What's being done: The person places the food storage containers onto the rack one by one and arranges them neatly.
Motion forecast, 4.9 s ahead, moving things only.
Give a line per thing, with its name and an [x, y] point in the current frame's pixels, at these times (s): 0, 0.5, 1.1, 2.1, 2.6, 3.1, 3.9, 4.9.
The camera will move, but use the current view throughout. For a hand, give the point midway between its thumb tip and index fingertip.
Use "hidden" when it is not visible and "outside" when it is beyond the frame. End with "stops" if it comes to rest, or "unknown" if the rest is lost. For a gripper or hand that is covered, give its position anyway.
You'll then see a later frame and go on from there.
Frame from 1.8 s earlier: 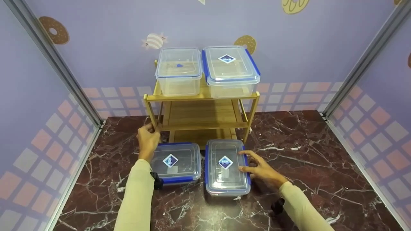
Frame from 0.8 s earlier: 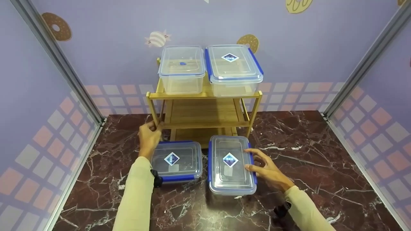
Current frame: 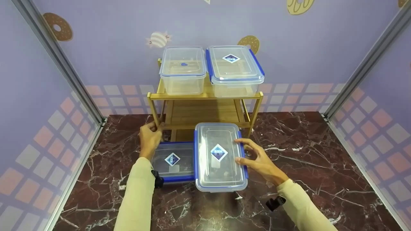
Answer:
clear food container with blue clips and diamond label: [220, 157] [204, 147] [197, 134] [194, 126] [193, 123] [190, 118] [188, 114] [187, 112]
right hand: [234, 148] [219, 137] [210, 124] [203, 123] [203, 125] [199, 123] [193, 125] [195, 125]

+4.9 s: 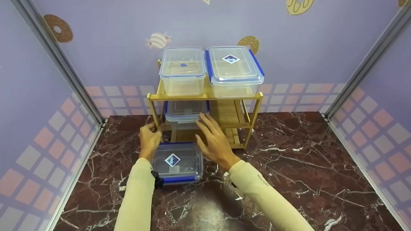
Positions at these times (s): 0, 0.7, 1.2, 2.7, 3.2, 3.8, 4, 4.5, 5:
clear food container with blue clips and diamond label: [177, 162] [177, 162] [176, 163] [188, 163] [199, 164] [210, 166] stops
right hand: [195, 126] [196, 142] [191, 142] [208, 142] [221, 145] [234, 152] [237, 154] [228, 148] [221, 146]

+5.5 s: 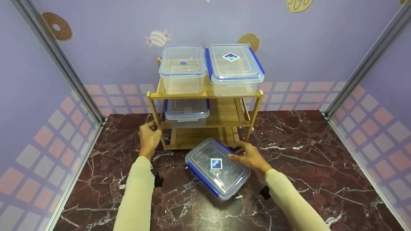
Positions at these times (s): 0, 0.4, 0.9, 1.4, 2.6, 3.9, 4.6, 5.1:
clear food container with blue clips and diamond label: [217, 167] [220, 168] [221, 166] [220, 165] [226, 165] [232, 151] [232, 143] [232, 136]
right hand: [228, 149] [234, 154] [235, 153] [231, 155] [237, 158] [247, 144] [248, 138] [246, 130]

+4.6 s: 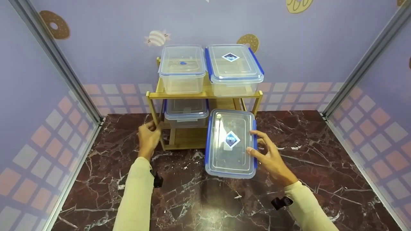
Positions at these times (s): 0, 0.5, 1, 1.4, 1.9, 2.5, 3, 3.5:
clear food container with blue clips and diamond label: [231, 143] [231, 136] [231, 131] [232, 129] [231, 121] [231, 116] [230, 113] [230, 111]
right hand: [247, 138] [246, 131] [241, 128] [242, 134] [241, 129] [235, 127] [234, 124] [232, 122]

